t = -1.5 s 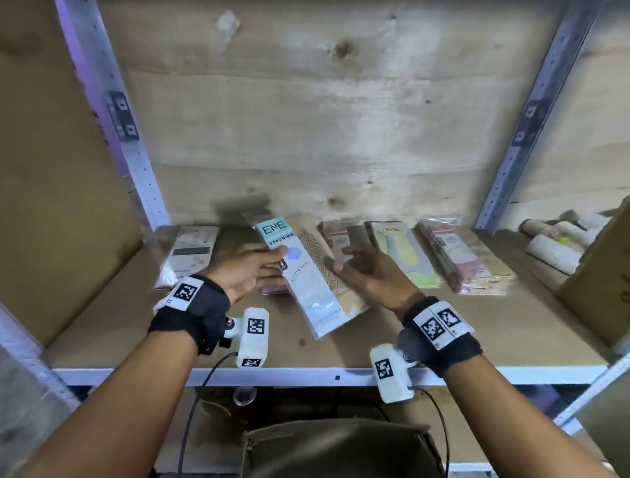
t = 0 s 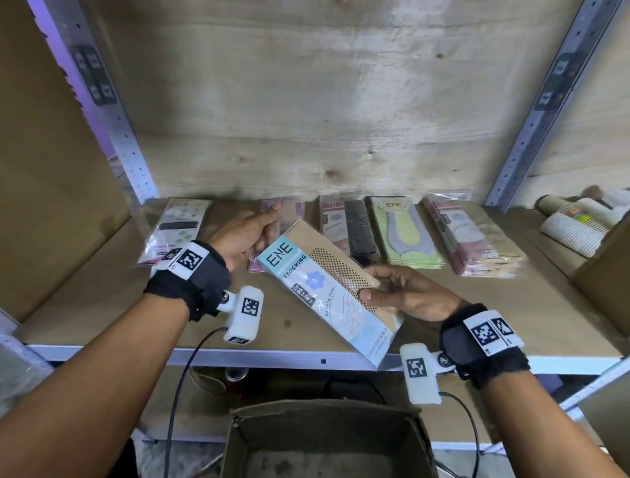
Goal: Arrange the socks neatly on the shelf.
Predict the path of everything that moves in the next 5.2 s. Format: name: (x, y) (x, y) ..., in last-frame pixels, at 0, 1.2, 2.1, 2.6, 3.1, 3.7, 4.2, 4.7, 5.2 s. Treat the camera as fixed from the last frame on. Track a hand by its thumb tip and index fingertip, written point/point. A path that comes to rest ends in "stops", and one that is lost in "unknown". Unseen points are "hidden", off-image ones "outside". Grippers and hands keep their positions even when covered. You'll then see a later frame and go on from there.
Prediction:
blue-label beige fishnet stocking pack: (330, 291) (346, 247) (272, 223) (275, 228) stops
pink-label black stocking pack: (175, 230) (175, 230) (175, 230) (175, 230) (175, 230) (176, 231) (198, 236) (235, 156) (334, 234)
left hand: (281, 199)/(272, 234) (323, 275)/(320, 277) (253, 249)/(250, 249) (257, 252)/(256, 259) (246, 236)/(240, 244) (151, 232)/(151, 223) (147, 250)/(158, 236) (208, 151)/(188, 158) (313, 217)/(310, 218)
right hand: (362, 294)/(350, 284) (365, 278)/(364, 269) (296, 247)/(310, 224) (298, 256)/(313, 225) (294, 244)/(307, 221) (197, 241)/(198, 234) (202, 230)/(209, 212) (275, 144)/(264, 164) (343, 253)/(338, 249)

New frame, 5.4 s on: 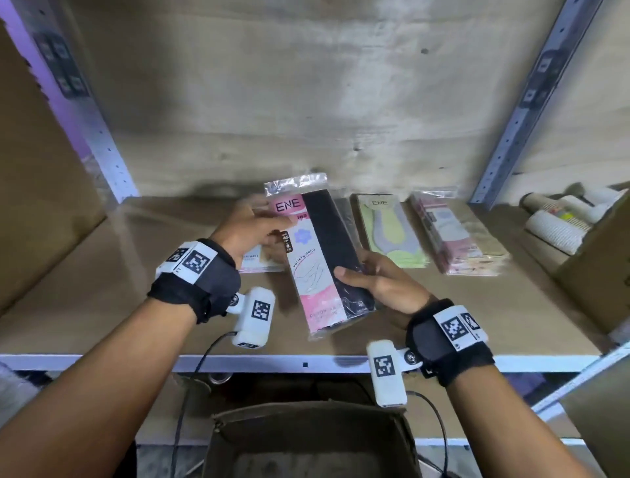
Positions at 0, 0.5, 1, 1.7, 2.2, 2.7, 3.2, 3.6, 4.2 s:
pink-label black stocking pack: (320, 256) (314, 278) (320, 278) (315, 279) (307, 278) (311, 223) (319, 238) (349, 244) (342, 195)
left hand: (294, 221)/(280, 204) (273, 190)/(261, 221) (267, 193)/(268, 219) (258, 182)/(245, 219) (254, 198)/(261, 220) (270, 210)/(281, 236) (313, 288)/(320, 277) (335, 298)/(332, 290) (322, 236)/(318, 227)
right hand: (338, 273)/(327, 260) (350, 286)/(351, 282) (360, 279)/(357, 279) (356, 281)/(347, 275) (350, 283)/(342, 277) (349, 244)/(338, 235) (342, 280)/(341, 268) (369, 293)/(367, 276) (367, 232)/(374, 224)

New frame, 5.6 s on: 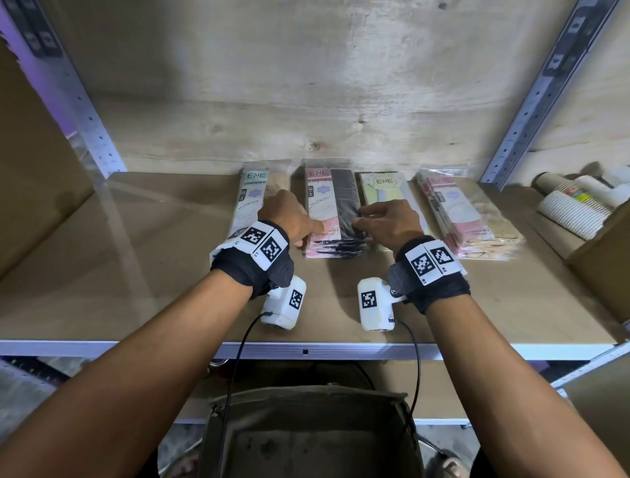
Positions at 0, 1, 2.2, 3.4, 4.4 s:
left hand: (330, 229)/(310, 224) (326, 223)/(309, 221) (243, 231)/(240, 222) (438, 204)/(415, 199) (402, 184)/(389, 193)
right hand: (353, 218)/(361, 210) (345, 212)/(360, 209) (279, 220)/(281, 218) (508, 198)/(501, 188) (428, 218)/(424, 211)

